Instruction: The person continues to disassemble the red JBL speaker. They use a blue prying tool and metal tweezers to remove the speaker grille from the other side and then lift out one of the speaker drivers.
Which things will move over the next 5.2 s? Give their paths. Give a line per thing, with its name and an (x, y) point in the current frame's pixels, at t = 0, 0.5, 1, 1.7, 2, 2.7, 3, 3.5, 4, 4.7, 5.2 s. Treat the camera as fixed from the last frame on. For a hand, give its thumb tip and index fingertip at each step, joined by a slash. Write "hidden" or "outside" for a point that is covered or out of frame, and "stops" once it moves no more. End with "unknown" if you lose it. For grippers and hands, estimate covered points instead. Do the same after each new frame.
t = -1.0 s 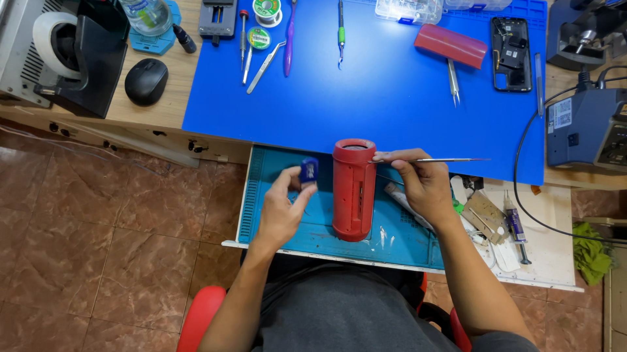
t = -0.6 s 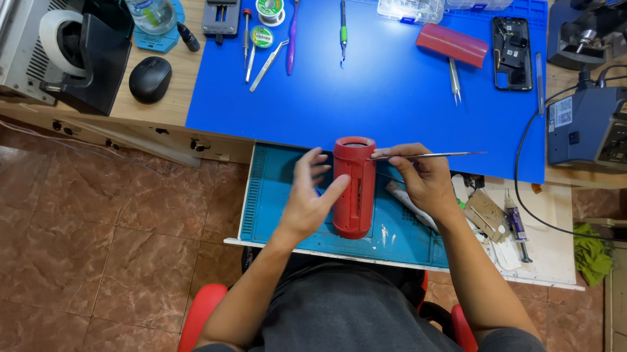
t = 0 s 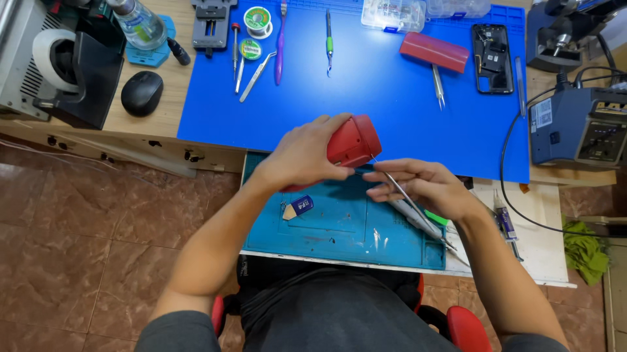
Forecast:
red JBL speaker: (331, 154) (327, 136) (327, 135) (327, 138) (328, 135) (329, 138) (331, 138) (344, 177) (353, 195) (350, 186) (347, 195)
thin metal spudger: (409, 201) (383, 154) (379, 153) (370, 146) (374, 141) (395, 148) (377, 158) (400, 204) (434, 214) (405, 212) (378, 188)
left hand: (352, 174)/(352, 115) (352, 153)/(347, 106) (348, 155)/(346, 107) (353, 151)/(337, 105) (350, 151)/(345, 102) (361, 149)/(349, 109) (358, 149)/(348, 102) (366, 196)/(328, 158) (375, 201)/(336, 186) (368, 200)/(333, 164) (373, 192)/(343, 146)
right hand: (397, 185)/(374, 168) (375, 147)/(368, 136) (370, 143)/(364, 140) (368, 138)/(363, 135) (369, 136)/(366, 137) (394, 147)/(376, 133) (376, 157)/(368, 136) (388, 219)/(383, 188) (370, 203)/(365, 181) (386, 199)/(380, 178) (400, 189)/(374, 183)

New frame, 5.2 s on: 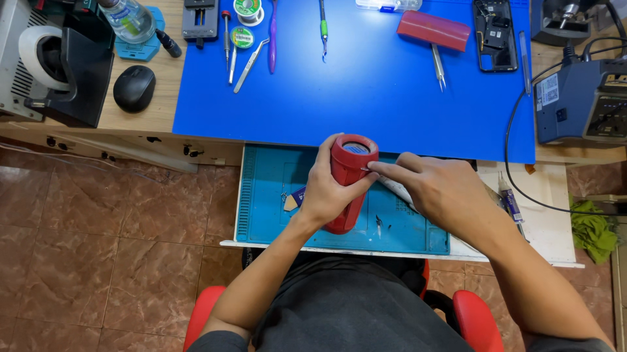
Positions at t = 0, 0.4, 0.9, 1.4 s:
left hand: (375, 179)/(343, 133) (373, 166)/(342, 127) stops
right hand: (403, 174)/(375, 170) (396, 163)/(369, 159) (394, 181)/(372, 160) (379, 171)/(367, 148)

